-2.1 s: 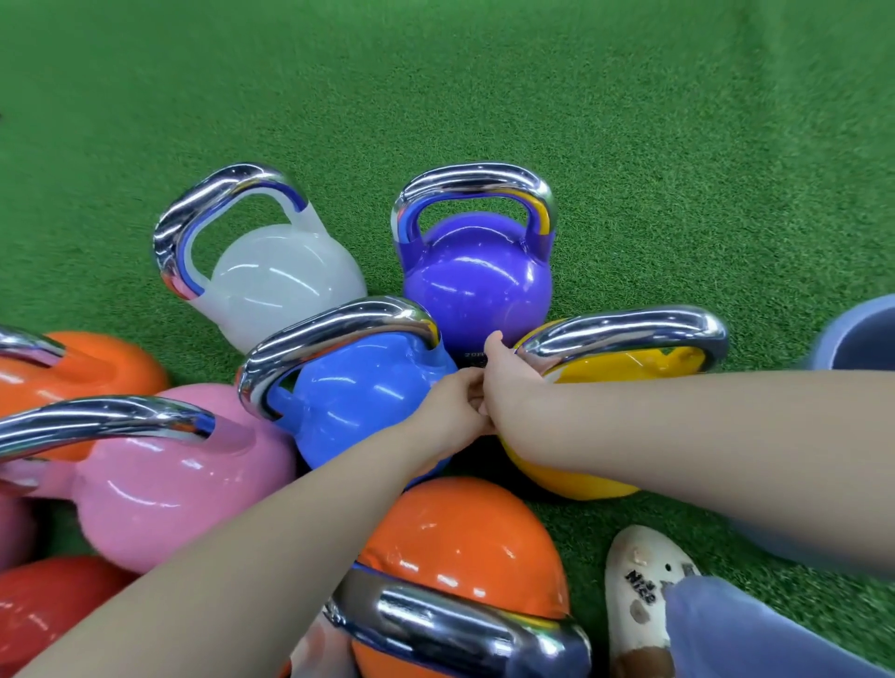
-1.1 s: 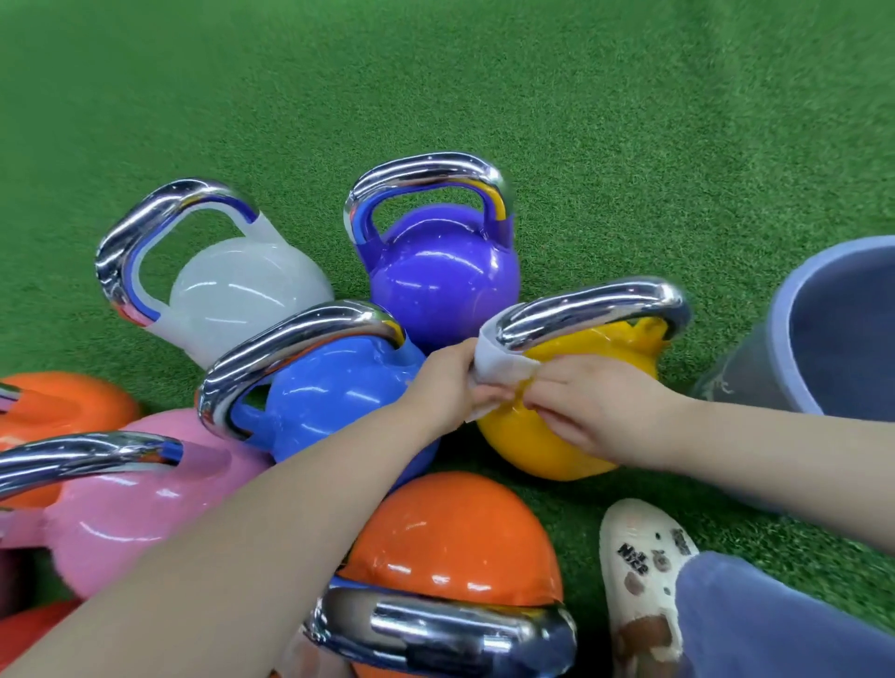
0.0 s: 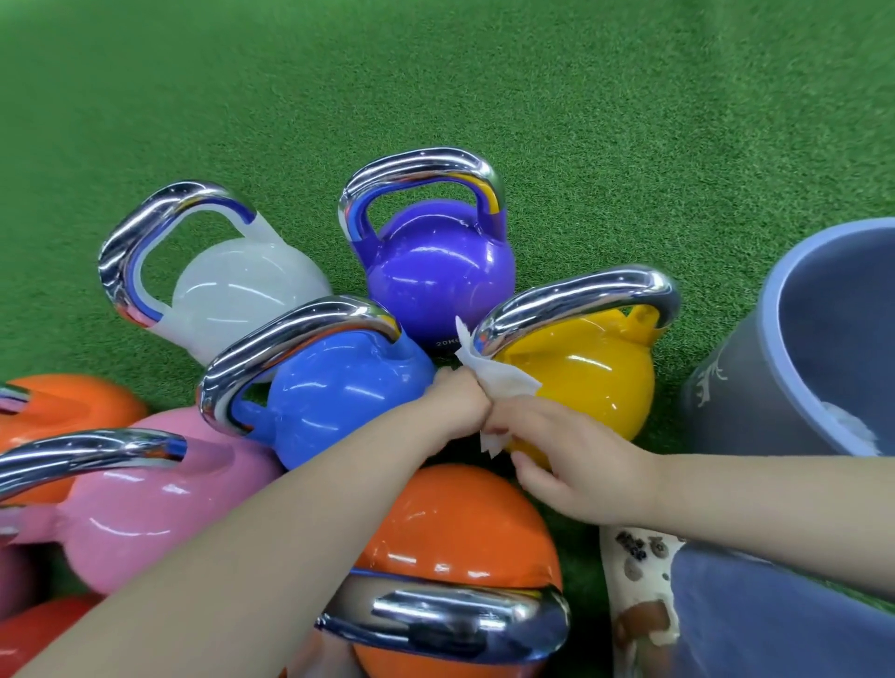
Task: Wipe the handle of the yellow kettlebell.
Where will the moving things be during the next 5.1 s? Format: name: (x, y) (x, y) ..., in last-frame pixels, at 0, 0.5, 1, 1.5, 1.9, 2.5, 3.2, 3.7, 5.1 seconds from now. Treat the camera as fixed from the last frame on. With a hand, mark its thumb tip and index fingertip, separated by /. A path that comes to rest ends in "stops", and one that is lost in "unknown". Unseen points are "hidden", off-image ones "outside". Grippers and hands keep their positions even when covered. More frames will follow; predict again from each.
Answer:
white wet wipe: (492, 376) (488, 377) (494, 383) (489, 383) (481, 370) (512, 355) (511, 364) (514, 332) (488, 331)
left hand: (476, 392)/(469, 389) (485, 428)/(496, 379) (502, 433)/(508, 397) (494, 411)/(498, 373) (530, 368)/(493, 367) (505, 359)/(518, 316) (548, 355)/(535, 268) (501, 326)/(505, 302) (501, 333)/(484, 305)
right hand: (511, 457)/(479, 437) (538, 424)/(533, 373) (516, 364)/(502, 347) (557, 395)/(510, 348) (562, 395)/(533, 348) (558, 387)/(540, 334) (596, 330)/(572, 312) (596, 334)/(569, 310) (512, 318)/(510, 324)

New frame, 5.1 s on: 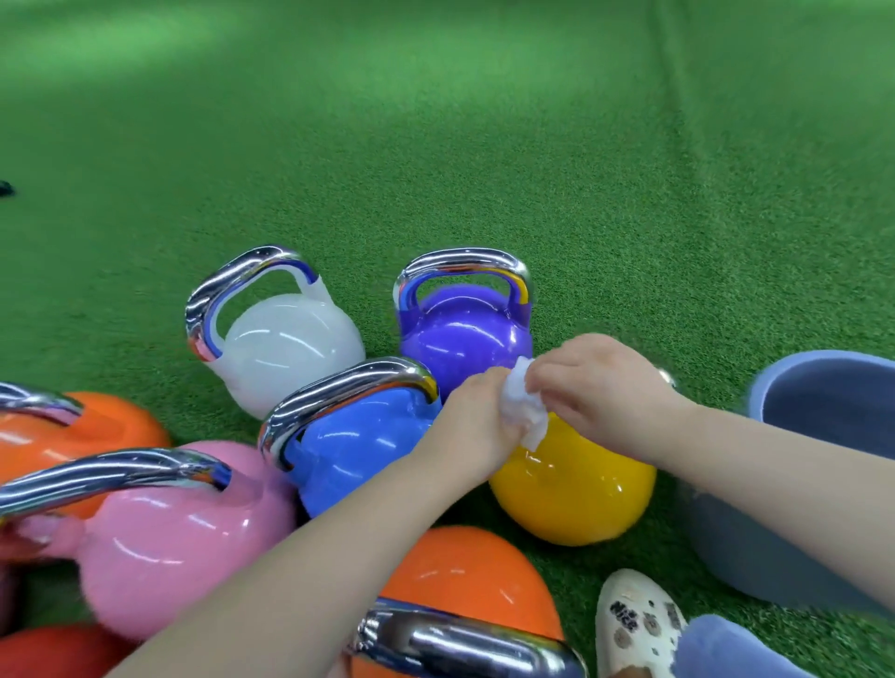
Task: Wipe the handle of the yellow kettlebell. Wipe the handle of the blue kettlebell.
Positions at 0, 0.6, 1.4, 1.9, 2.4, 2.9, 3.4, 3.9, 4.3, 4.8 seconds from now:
white wet wipe: (523, 403) (363, 376) (367, 388) (318, 407) (289, 449) (293, 455) (337, 400) (407, 378) (395, 373) (419, 378)
left hand: (536, 406)/(518, 380) (333, 403)/(322, 325) (365, 392)/(339, 359) (312, 425)/(298, 420) (309, 434)/(292, 434) (313, 438)/(302, 429) (320, 409)/(320, 394) (367, 375)/(375, 358) (437, 375)/(440, 365) (377, 375)/(389, 358)
right hand: (547, 394)/(542, 399) (412, 341)/(384, 349) (363, 342)/(342, 358) (325, 367)/(323, 375) (333, 367)/(345, 365) (326, 369)/(344, 359) (337, 360)/(343, 356) (438, 301)/(420, 335) (446, 304)/(427, 333) (432, 319)/(415, 343)

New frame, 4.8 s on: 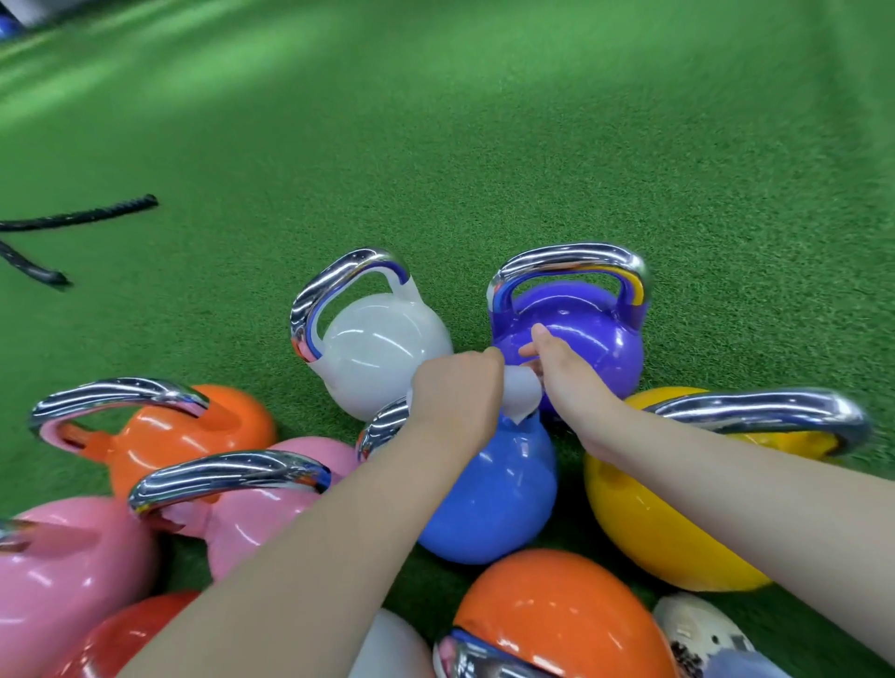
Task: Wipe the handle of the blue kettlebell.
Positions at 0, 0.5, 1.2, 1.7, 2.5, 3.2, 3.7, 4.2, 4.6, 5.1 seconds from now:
white wet wipe: (519, 390) (531, 403) (429, 419) (454, 404) (447, 400) (498, 385) (531, 393) (531, 405) (533, 413) (496, 379)
left hand: (474, 385)/(486, 367) (510, 400)/(504, 350) (407, 342)/(421, 354) (476, 452)/(456, 415) (481, 452)/(468, 420) (492, 460)/(463, 404) (510, 485)/(464, 408) (496, 509)/(465, 412) (486, 506)/(473, 415) (485, 507)/(470, 416)
right hand: (534, 325)/(512, 349) (537, 386)/(506, 349) (447, 395)/(424, 370) (461, 410)/(459, 378) (454, 476)/(450, 373) (484, 393)/(488, 385) (500, 396)/(502, 383) (500, 402)/(505, 405) (490, 409)/(499, 420) (467, 398)/(464, 384)

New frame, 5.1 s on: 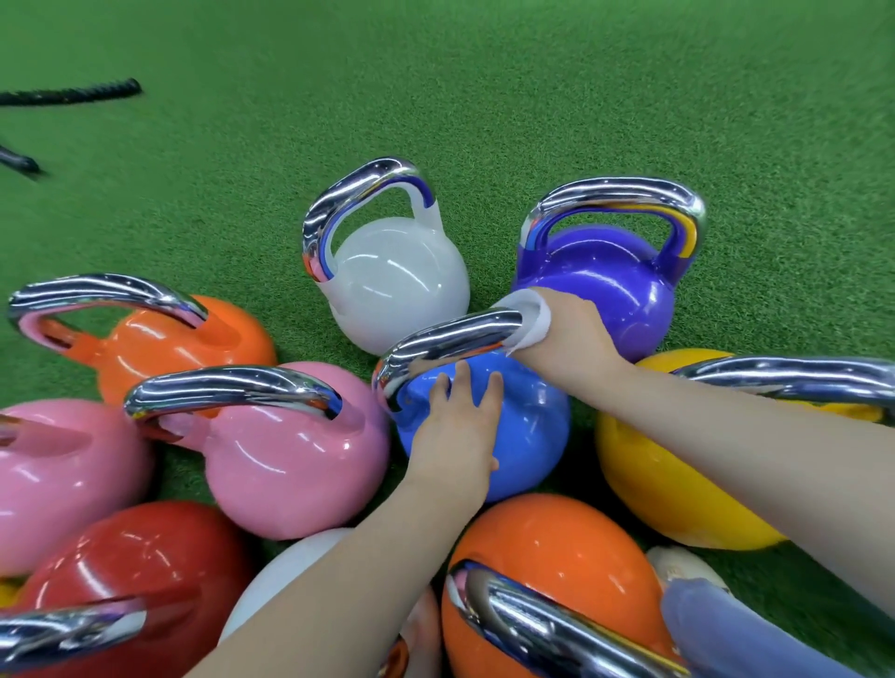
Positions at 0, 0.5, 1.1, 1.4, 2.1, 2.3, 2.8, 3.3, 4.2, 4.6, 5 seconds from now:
white wet wipe: (529, 319) (455, 344) (453, 343) (424, 353) (433, 351) (413, 360) (393, 388) (405, 390) (422, 396) (423, 397) (400, 403)
left hand: (498, 448)/(493, 355) (437, 426)/(452, 421) (437, 328)/(437, 292) (405, 355)/(392, 326) (420, 367)/(416, 348) (423, 376)/(409, 360) (434, 379)/(416, 370) (435, 449)/(377, 389) (439, 461)/(384, 379) (458, 456)/(416, 389) (452, 442)/(408, 378)
right hand: (496, 335)/(492, 321) (476, 346)/(473, 341) (438, 354)/(438, 309) (430, 356)/(426, 312) (501, 373)/(479, 319) (471, 352)/(458, 323) (481, 430)/(463, 438) (488, 425)/(457, 421) (477, 405)/(450, 382) (493, 421)/(456, 412) (439, 431)/(389, 395)

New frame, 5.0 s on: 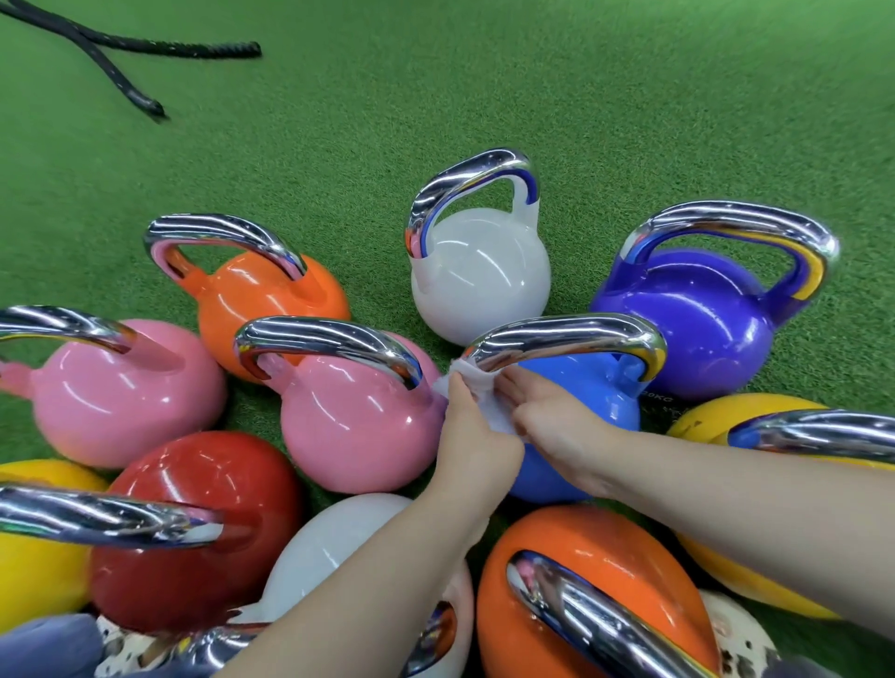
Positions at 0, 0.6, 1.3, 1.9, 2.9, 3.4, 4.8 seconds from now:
white wet wipe: (480, 389) (477, 383) (547, 331) (616, 337) (576, 338) (591, 327) (647, 353)
left hand: (529, 436)/(491, 366) (490, 413)/(495, 367) (546, 305)/(529, 326) (594, 296)/(589, 306) (635, 408)/(622, 350) (641, 381)/(644, 319) (622, 419)/(650, 356)
right hand: (511, 423)/(468, 379) (492, 386)/(461, 370) (555, 409)/(536, 333) (635, 401)/(619, 371) (595, 351)/(576, 301) (655, 388)/(619, 311) (626, 384)/(623, 355)

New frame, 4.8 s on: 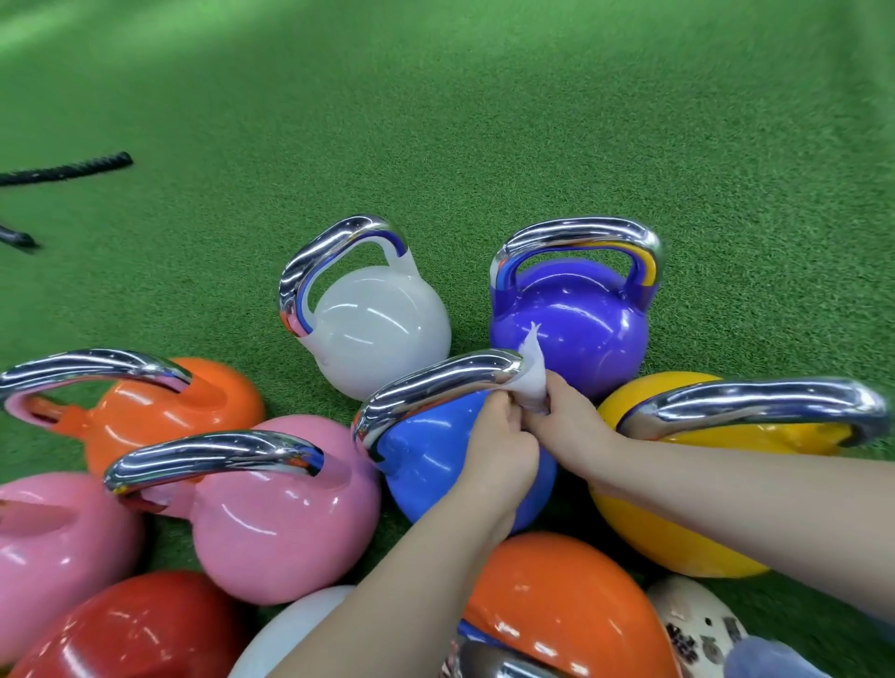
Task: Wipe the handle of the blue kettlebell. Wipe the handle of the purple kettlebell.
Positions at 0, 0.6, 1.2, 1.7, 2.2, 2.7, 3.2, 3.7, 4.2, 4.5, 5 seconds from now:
white wet wipe: (529, 373) (433, 392) (397, 403) (415, 439) (468, 375) (581, 97) (529, 231) (551, 239) (568, 237) (551, 243) (609, 238)
left hand: (518, 446)/(531, 376) (376, 389)/(390, 355) (296, 434)/(303, 387) (322, 382)/(325, 341) (436, 293)/(445, 268) (500, 195)/(514, 193) (498, 184)/(518, 181) (495, 160)/(505, 143) (533, 208)/(536, 217) (484, 199)/(479, 245) (606, 253)/(595, 226)
right hand: (521, 407)/(514, 379) (446, 383)/(435, 365) (373, 392)/(381, 441) (414, 478)/(393, 455) (497, 377)/(460, 377) (614, 94)/(602, 86) (535, 228)/(522, 214) (559, 232)/(548, 207) (564, 218)/(558, 219) (561, 239)/(552, 212) (601, 271)/(598, 243)

